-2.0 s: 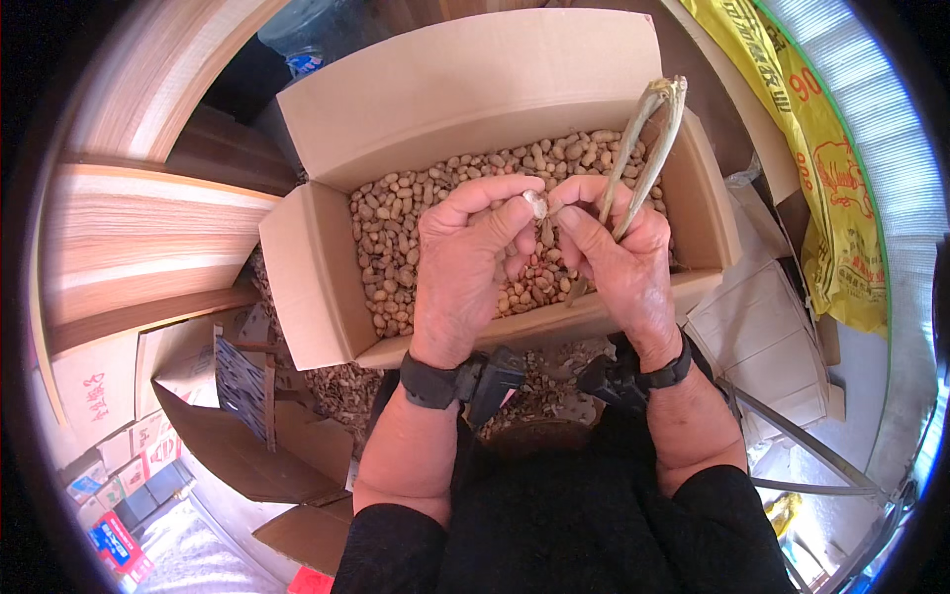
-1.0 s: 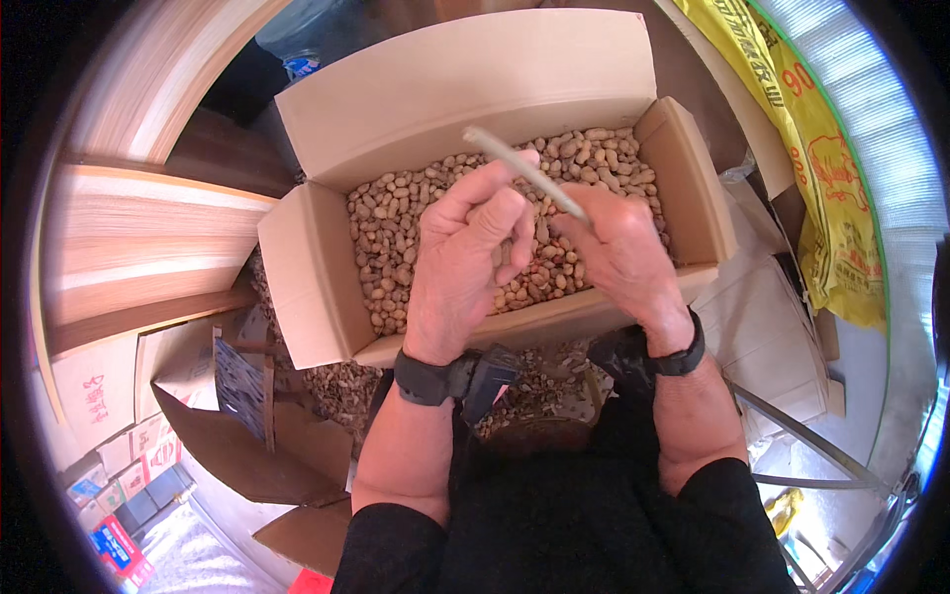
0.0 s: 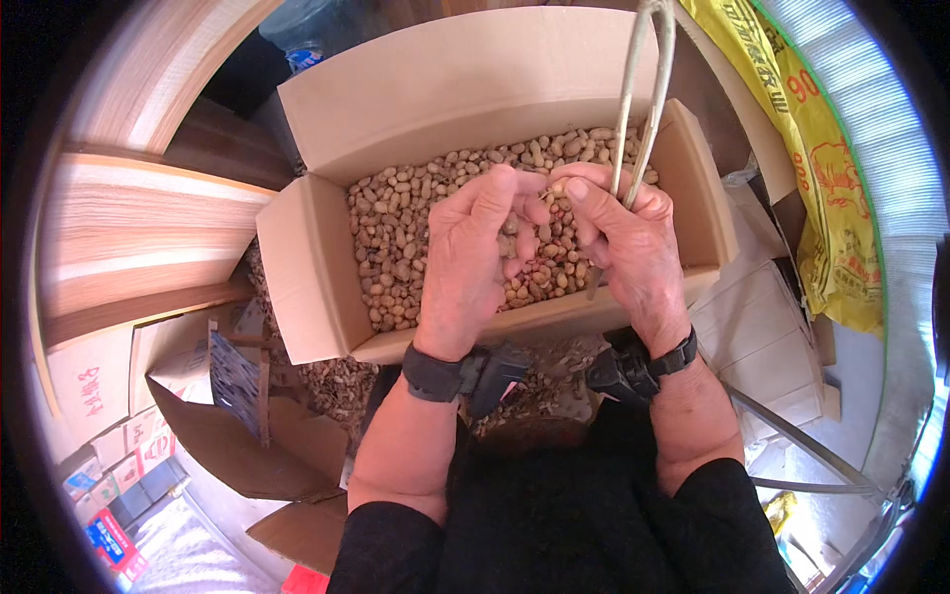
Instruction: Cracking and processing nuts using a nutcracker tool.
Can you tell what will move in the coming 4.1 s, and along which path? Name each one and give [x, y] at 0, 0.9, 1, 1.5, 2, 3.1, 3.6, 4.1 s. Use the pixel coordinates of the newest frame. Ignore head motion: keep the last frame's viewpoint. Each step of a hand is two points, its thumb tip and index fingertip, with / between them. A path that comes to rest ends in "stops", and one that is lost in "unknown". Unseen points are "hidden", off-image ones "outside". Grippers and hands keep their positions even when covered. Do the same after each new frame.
bent wooden nutcracker tongs: [641, 116] [513, 142] [506, 149] [488, 148] [495, 160] [575, 124] [584, 120] [623, 123]
peanut in shell: [558, 187] [544, 192] [545, 194] [542, 197] [545, 203] [546, 201] [557, 210] [554, 207]
left hand: [505, 164]/[544, 182] [543, 201]/[540, 188] [543, 201]/[540, 188] [534, 204]/[539, 196] [543, 209]/[544, 204] [539, 205]/[537, 199] [552, 218]/[548, 208] [550, 220]/[552, 212]
right hand: [576, 183]/[561, 177] [559, 206]/[565, 176] [557, 208]/[563, 176] [555, 215]/[555, 176] [558, 223]/[559, 192] [561, 217]/[567, 194] [563, 212]/[563, 206] [568, 207]/[566, 208]

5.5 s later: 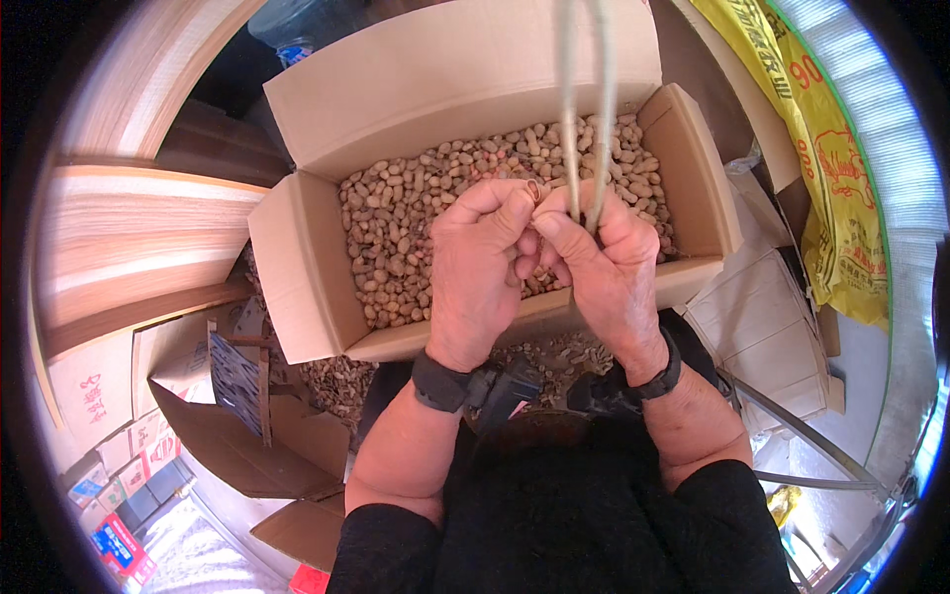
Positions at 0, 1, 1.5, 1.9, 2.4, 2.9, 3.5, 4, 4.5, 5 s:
bent wooden nutcracker tongs: [588, 119] [592, 122] [605, 116] [601, 112] [563, 119] [584, 114] [597, 115] [569, 114] [567, 122] [628, 122]
left hand: [524, 193]/[538, 198] [551, 203]/[545, 214] [536, 198]/[546, 209] [544, 212]/[542, 208] [527, 204]/[524, 194] [539, 200]/[537, 203] [543, 200]/[539, 205] [537, 199]/[531, 194] [542, 208]/[532, 205] [553, 210]/[538, 209]
right hand: [548, 215]/[547, 219] [561, 199]/[553, 204] [569, 196]/[555, 193] [565, 196]/[559, 192] [559, 207]/[554, 190] [556, 197]/[551, 193] [560, 200]/[552, 204] [568, 200]/[561, 186] [553, 212]/[553, 205] [562, 192]/[554, 197]

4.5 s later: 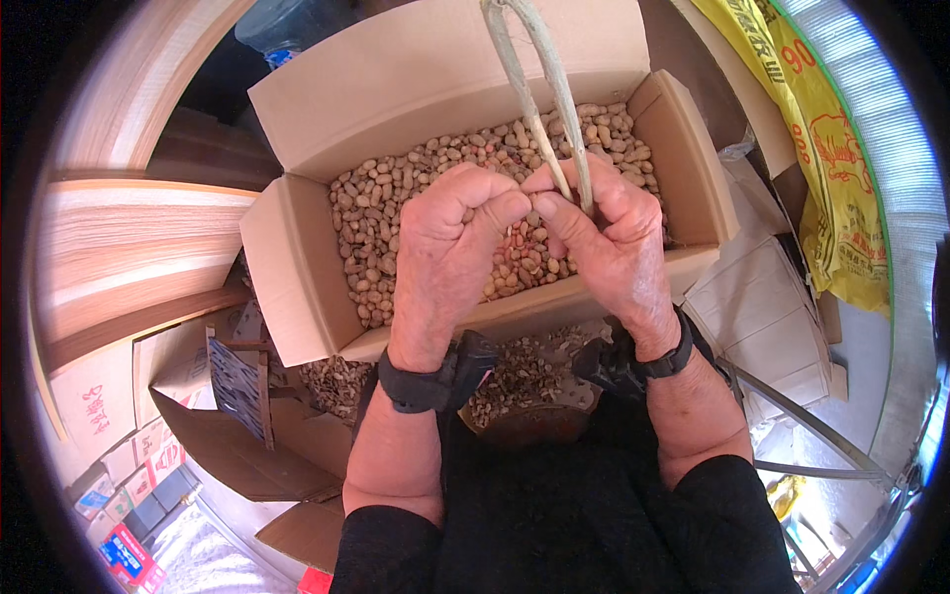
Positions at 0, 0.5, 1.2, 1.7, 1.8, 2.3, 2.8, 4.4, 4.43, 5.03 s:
bent wooden nutcracker tongs: [551, 111] [614, 108] [617, 110] [603, 108] [617, 107] [622, 109] [588, 111] [561, 115] [561, 115] [534, 127]
peanut in shell: [528, 196] [535, 190] [538, 184] [546, 194] [544, 196] [555, 177] [529, 190] [542, 198] [541, 198] [534, 191]
left hand: [528, 200]/[519, 197] [540, 201]/[525, 201] [532, 189]/[532, 198] [538, 191]/[540, 210] [530, 185]/[536, 204] [511, 189]/[507, 192] [520, 180]/[525, 201] [525, 197]/[535, 200] [525, 197]/[535, 199] [532, 202]/[532, 179]
right hand: [540, 203]/[540, 196] [548, 182]/[540, 188] [546, 192]/[542, 196] [558, 193]/[548, 196] [561, 184]/[555, 191] [558, 178]/[551, 182] [540, 196]/[534, 193] [555, 211]/[556, 188] [554, 214]/[554, 191] [587, 193]/[585, 168]

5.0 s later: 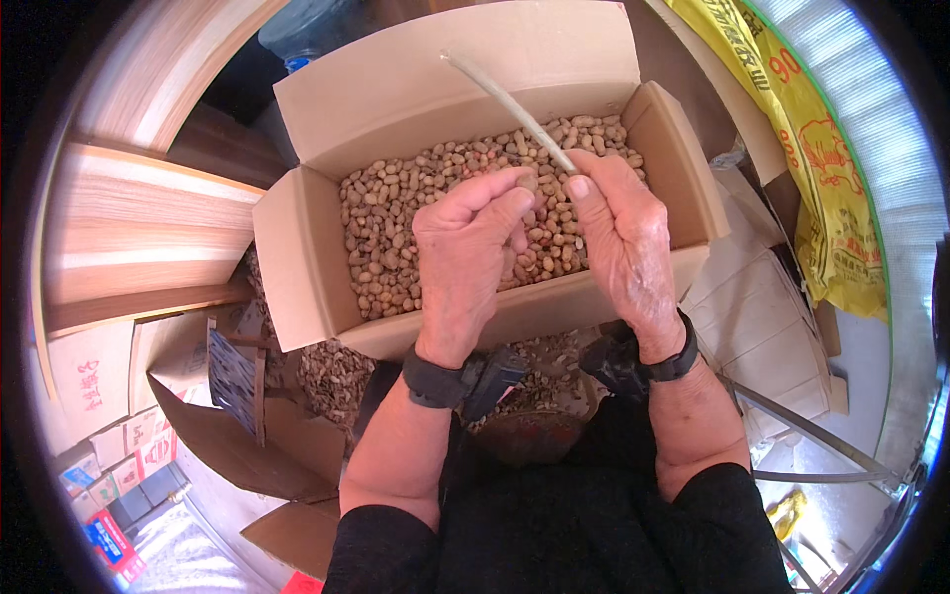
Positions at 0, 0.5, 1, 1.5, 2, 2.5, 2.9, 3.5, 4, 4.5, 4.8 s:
bent wooden nutcracker tongs: [527, 122] [479, 160] [468, 158] [451, 160] [455, 156] [453, 146] [454, 144] [444, 144] [455, 142] [505, 114] [505, 114]
peanut in shell: [527, 181] [521, 192] [514, 189] [494, 178] [491, 181] [486, 173] [488, 170] [486, 172] [484, 168] [501, 177] [504, 179]
left hand: [525, 190]/[525, 172] [520, 193]/[519, 184] [508, 191]/[516, 193] [492, 186]/[501, 193] [486, 190]/[492, 194] [484, 182]/[490, 182] [484, 179]/[492, 181] [489, 178]/[495, 163] [475, 173]/[481, 158] [489, 178]/[496, 171] [496, 177]/[505, 176]
right hand: [574, 179]/[573, 159] [548, 208]/[547, 173] [543, 213]/[539, 174] [531, 213]/[521, 172] [516, 211]/[509, 170] [508, 205]/[498, 171] [511, 197]/[511, 181] [505, 194]/[503, 167] [509, 191]/[515, 165] [506, 196]/[511, 161] [506, 196]/[509, 171]

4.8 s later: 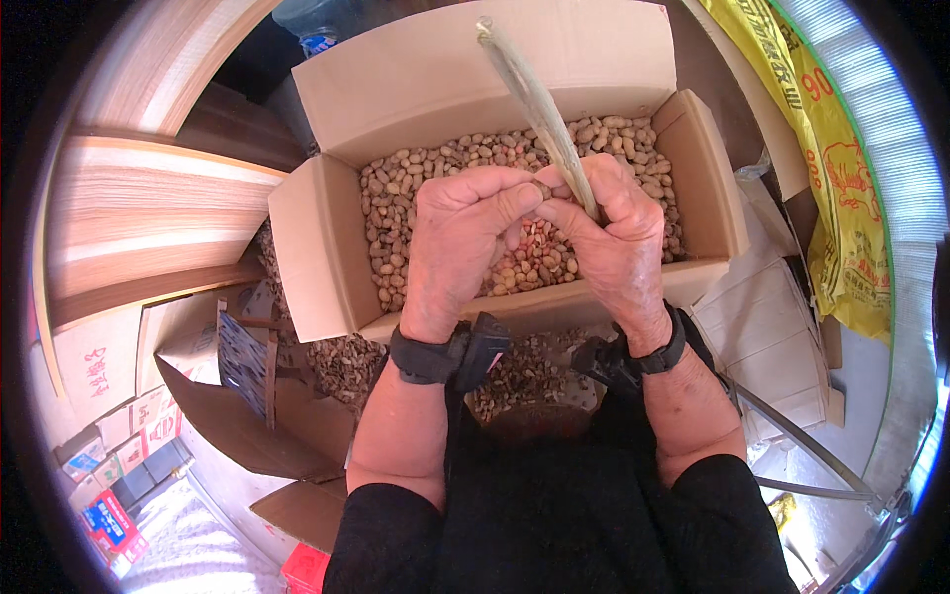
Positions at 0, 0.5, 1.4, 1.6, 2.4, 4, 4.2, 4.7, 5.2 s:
bent wooden nutcracker tongs: [548, 122] [540, 128] [576, 118] [610, 127] [632, 123] [616, 124] [611, 125] [641, 125] [634, 126]
peanut in shell: [542, 189] [547, 193] [548, 195] [543, 191] [553, 186] [564, 184] stops
left hand: [534, 186]/[542, 184] [539, 184]/[549, 184] [534, 193]/[550, 191] [529, 184]/[549, 187] [533, 179]/[546, 179] [540, 180]/[551, 180] [549, 183]/[555, 179] stops
right hand: [542, 206]/[548, 183] [541, 209]/[551, 183] [541, 211]/[558, 198] [543, 204]/[559, 195] [559, 195]/[555, 175] [573, 195]/[575, 178] stops

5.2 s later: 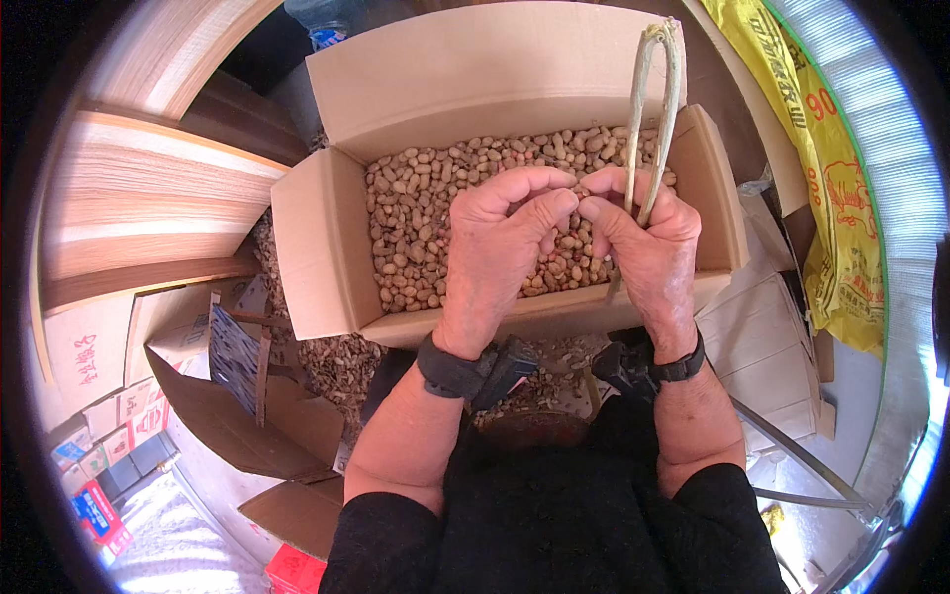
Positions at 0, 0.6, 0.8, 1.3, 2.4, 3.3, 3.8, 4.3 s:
bent wooden nutcracker tongs: [650, 137] [652, 139] [650, 139] [634, 140] [639, 135] [662, 144] [665, 166] [716, 169]
peanut in shell: [580, 192] [575, 196] [573, 193] [577, 197] [579, 191] [576, 197] [578, 273] hidden
left hand: [568, 193]/[569, 175] [564, 195]/[567, 187] [560, 192]/[566, 184] [565, 195]/[568, 179] [566, 195]/[570, 192] [563, 195]/[571, 178] [525, 172]/[551, 170] [459, 150]/[507, 154]
right hand: [589, 199]/[589, 185] [585, 202]/[580, 190] [584, 202]/[576, 192] [589, 205]/[586, 186] [588, 198]/[588, 184] [593, 199]/[591, 188] [603, 247]/[596, 233] [672, 170]/[650, 167]

